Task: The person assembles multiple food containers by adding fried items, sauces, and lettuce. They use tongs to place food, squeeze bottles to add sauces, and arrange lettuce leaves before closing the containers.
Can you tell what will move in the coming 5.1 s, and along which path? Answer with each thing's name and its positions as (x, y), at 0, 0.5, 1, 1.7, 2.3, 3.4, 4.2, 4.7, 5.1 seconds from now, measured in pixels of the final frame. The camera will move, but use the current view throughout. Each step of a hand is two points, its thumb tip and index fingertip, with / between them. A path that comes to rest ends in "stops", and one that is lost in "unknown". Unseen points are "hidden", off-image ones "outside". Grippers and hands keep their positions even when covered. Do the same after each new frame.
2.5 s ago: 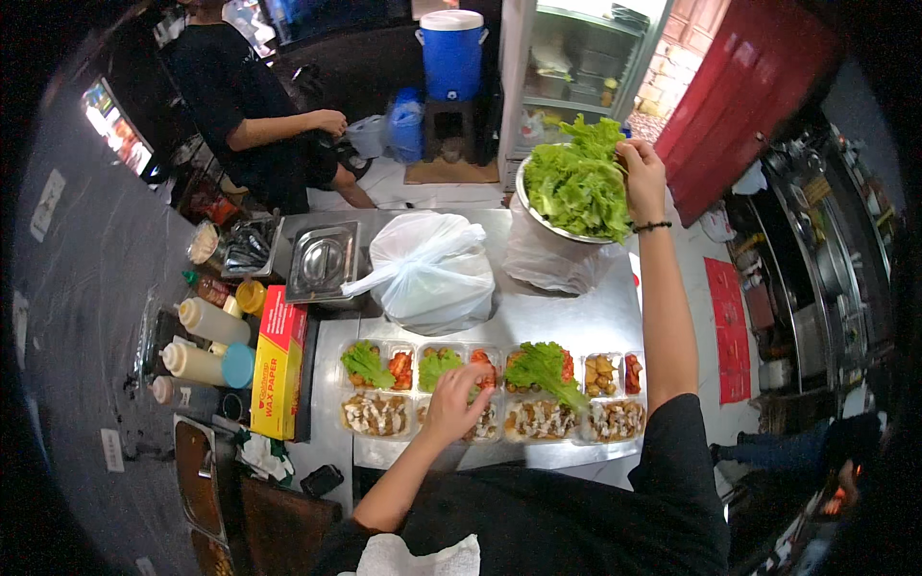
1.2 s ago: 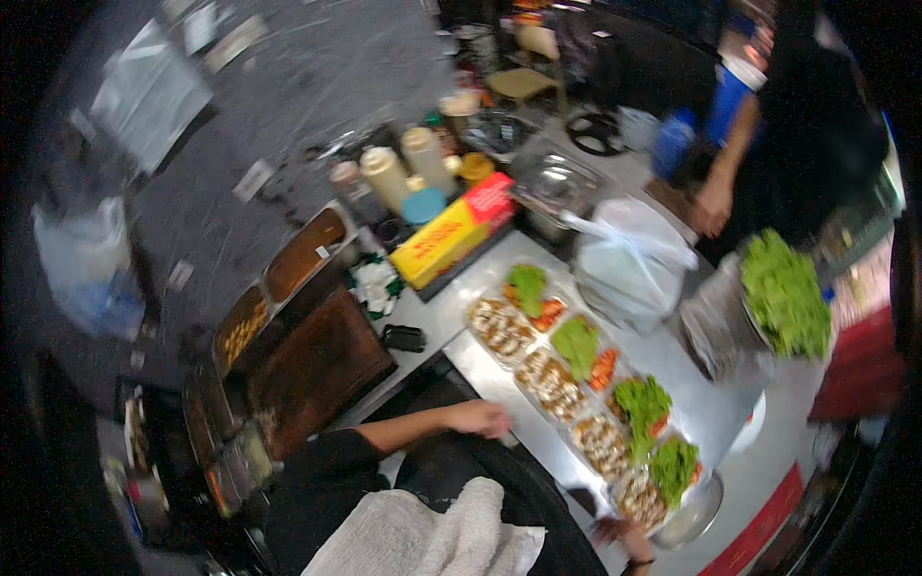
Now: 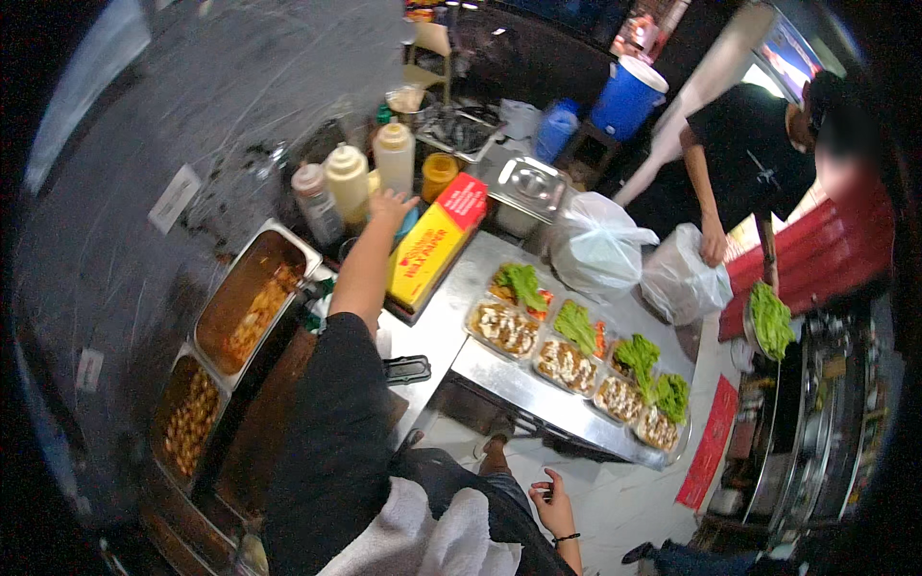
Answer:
shaker jar with blue lid: (402, 219) (433, 232) (564, 390) (585, 282) (569, 296) (652, 364) (713, 374) (710, 436) (716, 419)
left hand: (396, 216)/(416, 199) (409, 271)/(428, 192) (567, 421)/(558, 356) (501, 296)/(509, 290) (470, 278)/(482, 260) (505, 320)/(514, 307) (561, 367)/(572, 356) (604, 395)/(616, 387) (578, 397)/(588, 385)
right hand: (531, 492)/(547, 472) (515, 426)/(524, 394) (554, 413)/(562, 385) (572, 320)/(597, 280) (555, 334)/(589, 296) (618, 387)/(656, 367) (688, 387)/(718, 376) (679, 447)/(713, 440) (693, 420)/(716, 415)

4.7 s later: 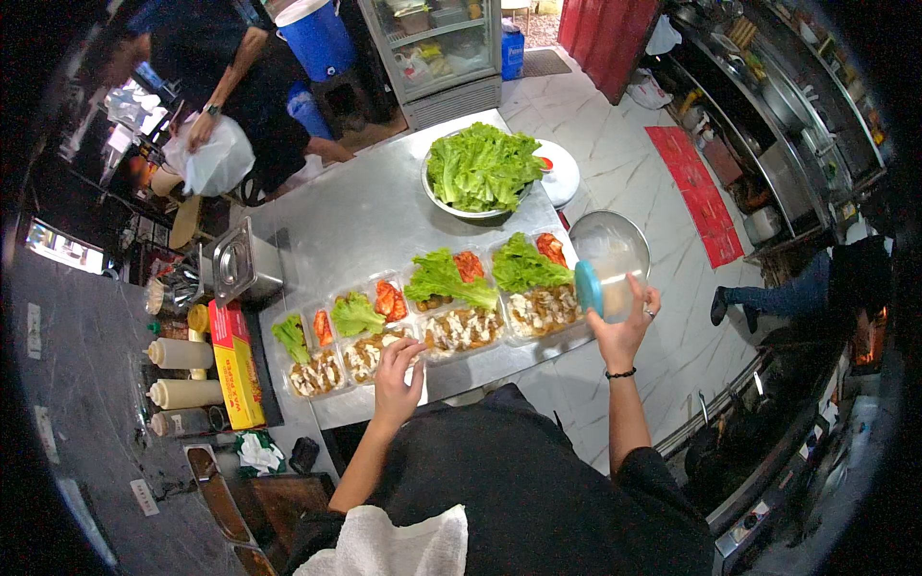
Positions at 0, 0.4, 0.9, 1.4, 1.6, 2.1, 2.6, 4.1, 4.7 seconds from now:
shaker jar with blue lid: (608, 287) (606, 249) (577, 233) (580, 228) (596, 210) (293, 355) (211, 381) stops
left hand: (419, 363)/(420, 346) (405, 380)/(402, 363) (404, 378)/(398, 361) (417, 385)/(411, 368) (415, 394)/(404, 377) (294, 387)/(259, 342) (232, 357)/(219, 355) outside outside
right hand: (593, 313)/(631, 273) (583, 272)/(615, 236) (557, 259)/(585, 218) (578, 253)/(592, 208) (606, 216)/(629, 205) (307, 372)/(317, 331) (423, 408)/(423, 395) outside unknown

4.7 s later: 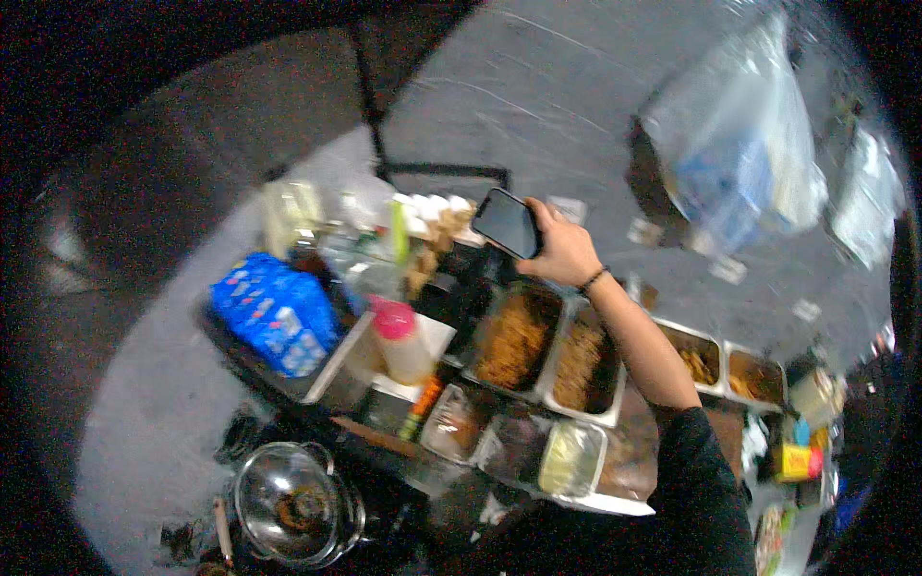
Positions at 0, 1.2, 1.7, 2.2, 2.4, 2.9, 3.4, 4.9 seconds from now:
smartphone: (507, 223) outside outside outside (779, 574) hidden hidden hidden
left hand: (505, 481)/(516, 488) outside outside (771, 569)/(781, 559) (775, 562)/(789, 545) outside/(803, 550) unknown
right hand: (520, 265)/(532, 197) outside outside outside unknown

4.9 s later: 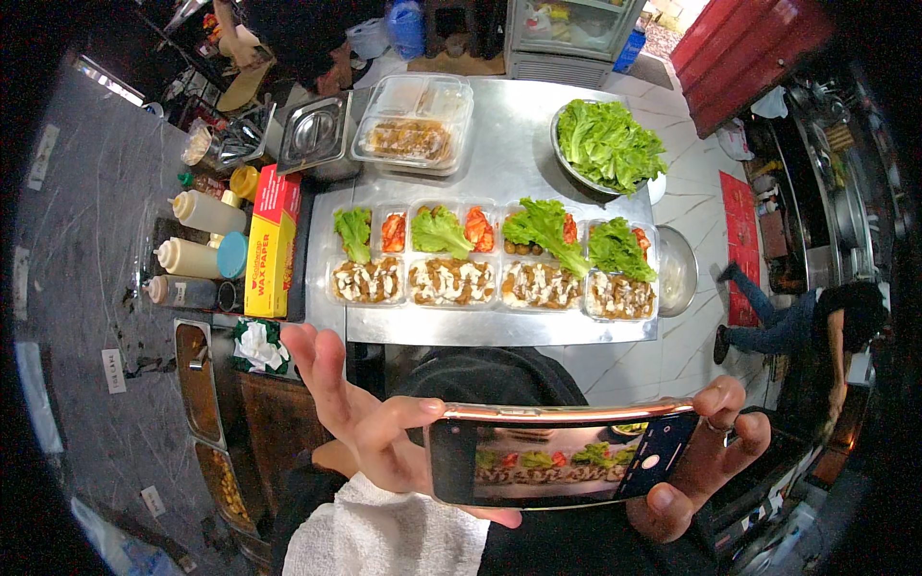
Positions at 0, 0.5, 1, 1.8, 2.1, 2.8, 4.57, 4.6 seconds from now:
smartphone: (562, 458) (564, 456) (562, 466) (532, 444) (430, 449) (267, 305) (257, 292) (257, 292)
left hand: (507, 467)/(420, 402) (533, 504)/(430, 399) (532, 511)/(428, 422) (525, 515)/(448, 406) (513, 470)/(399, 378) (315, 486)/(295, 474) (375, 294)/(370, 287) (381, 285)/(376, 277)
right hand: (656, 492)/(757, 392) (658, 485)/(762, 392) (659, 486)/(761, 403) (645, 418)/(677, 314) (551, 353)/(535, 287) (304, 252)/(309, 251) (492, 261)/(489, 244) (521, 262)/(520, 248)

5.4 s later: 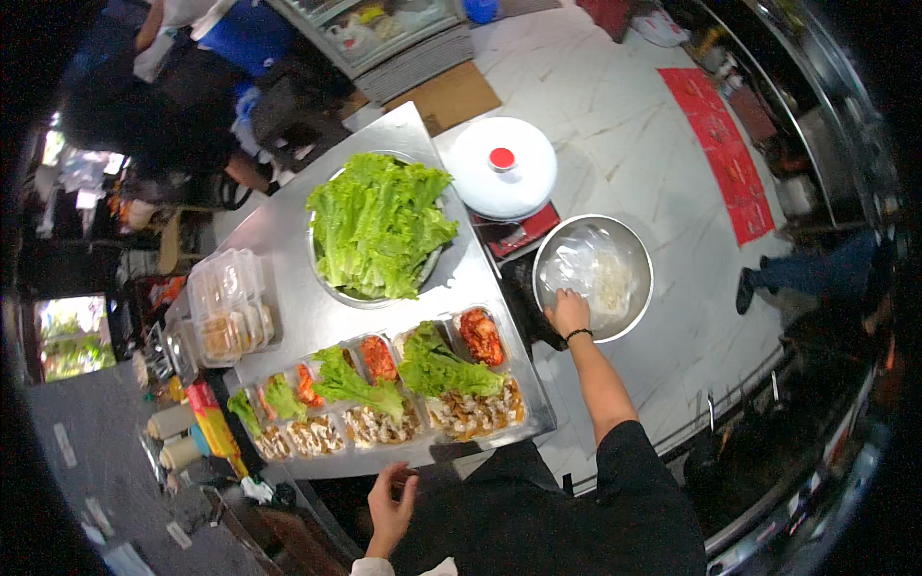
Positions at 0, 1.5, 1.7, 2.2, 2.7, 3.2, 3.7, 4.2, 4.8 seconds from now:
clear plastic lid: (576, 271) (450, 397) (446, 384) (475, 372) (489, 375) (475, 384) (472, 385) (476, 387) (483, 376)
left hand: (413, 478)/(403, 465) (380, 429)/(368, 409) (428, 384)/(412, 351) (454, 362)/(440, 322) (470, 361)/(453, 320) (448, 373)/(436, 325) (496, 388)/(461, 326) (494, 378)/(457, 317) (516, 418)/(494, 369)
right hand: (548, 308)/(559, 297) (488, 300)/(486, 297) (491, 287)/(494, 283) (506, 289)/(514, 284) (529, 291)/(533, 285) (519, 307)/(513, 288) (522, 312)/(512, 292) (471, 360)/(472, 314) (502, 397)/(520, 348)

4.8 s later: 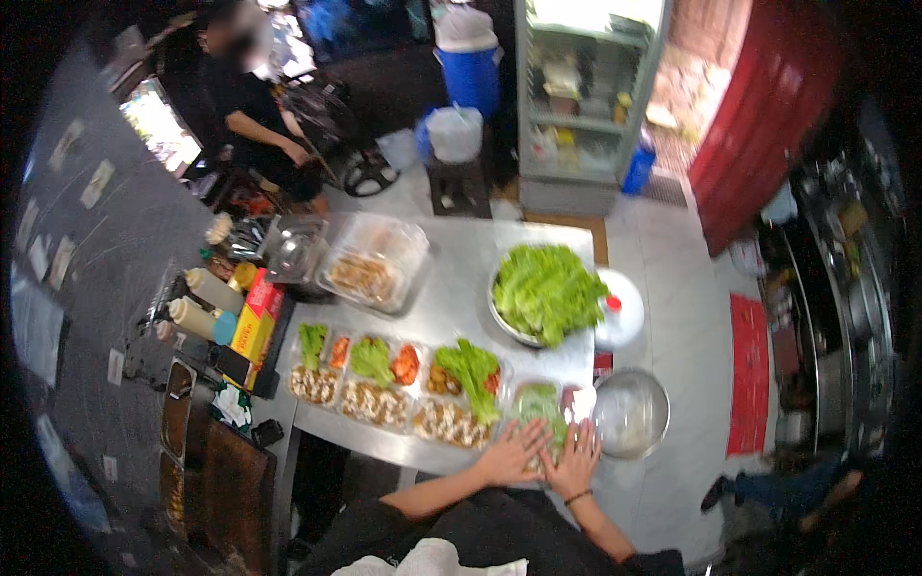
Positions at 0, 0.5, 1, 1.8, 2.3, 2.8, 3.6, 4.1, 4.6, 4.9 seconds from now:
pair of clear plastic lids: hidden hidden (628, 404) (616, 415) (674, 410) (395, 363) (334, 358) (338, 362) (344, 354) (354, 349)
long lettuce leaf: (473, 373) (473, 373) (473, 373) (473, 373) (473, 373) (473, 373) (484, 374) (473, 381) (503, 376) (508, 376)
left hand: (542, 476)/(548, 431) (536, 480)/(539, 429) (577, 477)/(586, 435) (576, 479)/(588, 441) (515, 455)/(519, 438) (356, 372)/(366, 360) (286, 357)/(295, 348) (291, 350)/(299, 341) (285, 356)/(293, 346) (289, 349)/(298, 338)
right hand: (543, 454)/(576, 423) (534, 453)/(568, 417) (611, 440)/(617, 431) (624, 399)/(623, 400) (692, 422)/(699, 403) (355, 408)/(359, 393) (514, 384)/(525, 372) (513, 396)/(531, 374) (535, 410)/(543, 390) (541, 410)/(548, 388)

